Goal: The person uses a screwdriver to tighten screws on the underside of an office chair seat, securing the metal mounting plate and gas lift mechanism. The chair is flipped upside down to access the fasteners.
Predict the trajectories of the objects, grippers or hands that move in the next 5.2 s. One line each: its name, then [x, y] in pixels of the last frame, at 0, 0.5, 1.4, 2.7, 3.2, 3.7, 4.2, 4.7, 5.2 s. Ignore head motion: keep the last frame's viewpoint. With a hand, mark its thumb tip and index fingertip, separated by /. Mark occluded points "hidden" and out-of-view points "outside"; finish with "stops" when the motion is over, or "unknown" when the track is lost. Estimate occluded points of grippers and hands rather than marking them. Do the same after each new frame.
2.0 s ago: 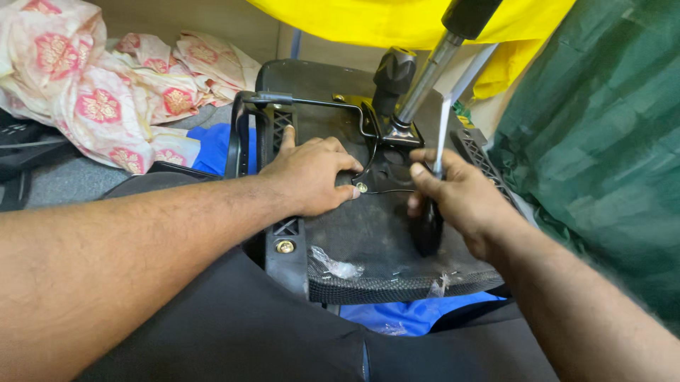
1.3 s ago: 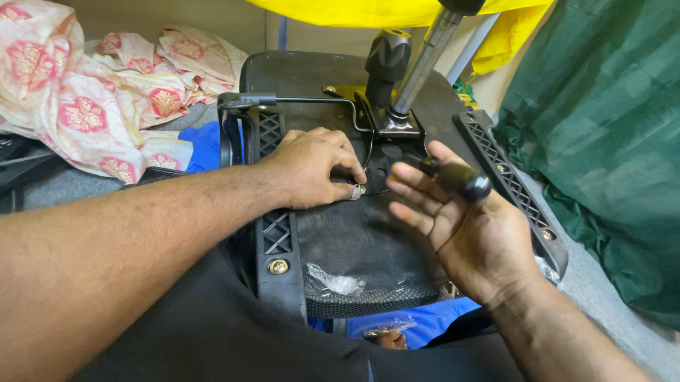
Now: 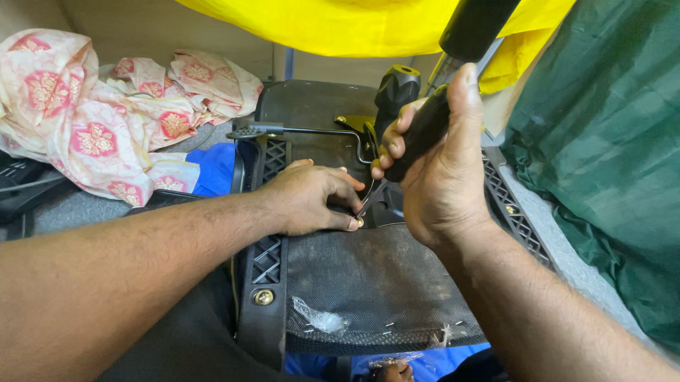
black-handled screwdriver: [409, 151] [400, 150] [402, 151] [394, 145] [391, 147] [379, 144] [397, 146] [392, 144] [391, 145]
left hand: [352, 232]/[356, 215] [357, 230]/[358, 219] [352, 225]/[360, 217] [359, 229]/[362, 222] [362, 234]/[358, 221] [371, 234]/[359, 223] stops
right hand: [487, 64]/[410, 127] [443, 50]/[395, 104] [444, 45]/[411, 93] [440, 45]/[400, 73] [439, 38]/[402, 83] [412, 48]/[378, 86] [451, 46]/[407, 79] [448, 48]/[400, 82] [442, 68]/[400, 84]

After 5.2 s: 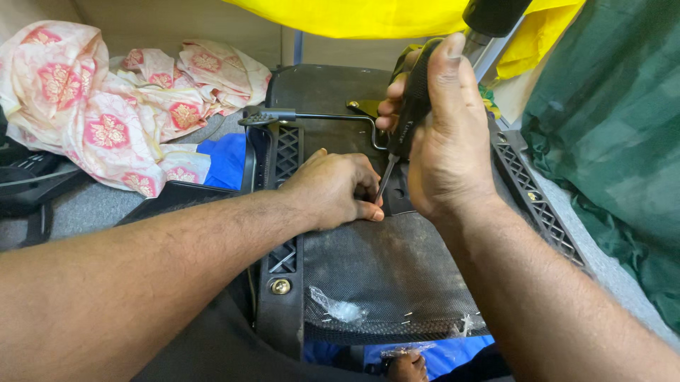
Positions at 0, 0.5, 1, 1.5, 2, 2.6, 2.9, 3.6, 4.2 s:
black-handled screwdriver: [407, 127] [404, 127] [405, 125] [408, 121] [408, 127] [406, 121] [403, 122] [395, 110] [420, 120]
right hand: [465, 40]/[416, 62] [469, 41]/[410, 68] [448, 43]/[404, 69] [470, 47]/[407, 70] [449, 65]/[406, 82] [428, 75]/[399, 90] [423, 83]/[401, 101] [382, 124]/[388, 114] [404, 128]/[409, 115]

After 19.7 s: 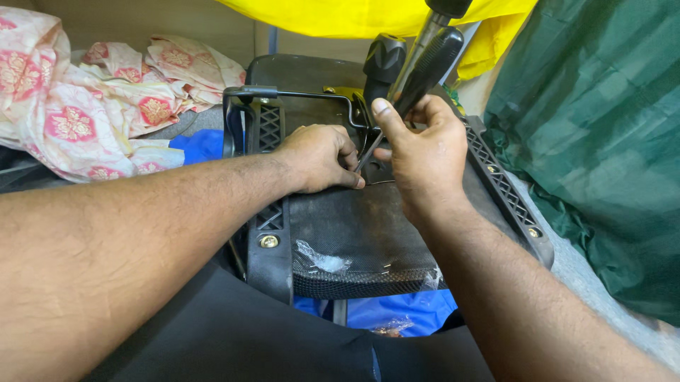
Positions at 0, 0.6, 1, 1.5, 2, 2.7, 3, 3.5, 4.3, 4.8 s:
black-handled screwdriver: [403, 106] [400, 103] [397, 102] [392, 100] [386, 99] [379, 93] [374, 94] [382, 87] [405, 102] [467, 121]
brass screw: [355, 179] [354, 180] [353, 181] [351, 181] [351, 183] [345, 175] [349, 179] [346, 175] [320, 167] [303, 161]
black office chair: [379, 201] [379, 201] [379, 201] [379, 201] [379, 201] [379, 201] [379, 201] [379, 201] [362, 199] [339, 196]
left hand: [360, 190]/[347, 174] [360, 191]/[347, 176] [358, 190]/[345, 175] [357, 191]/[345, 178] [355, 192]/[341, 175] [353, 188]/[342, 174] [355, 188]/[342, 171] [355, 188]/[345, 172] [335, 181]/[333, 166] [321, 181]/[315, 148]
right hand: [383, 107]/[390, 108] [377, 104]/[380, 107] [377, 102]/[378, 109] [374, 98]/[378, 103] [369, 98]/[378, 100] [360, 102]/[370, 103] [356, 101]/[361, 98] [364, 99]/[370, 93] [393, 104]/[397, 89] [449, 122]/[456, 107]

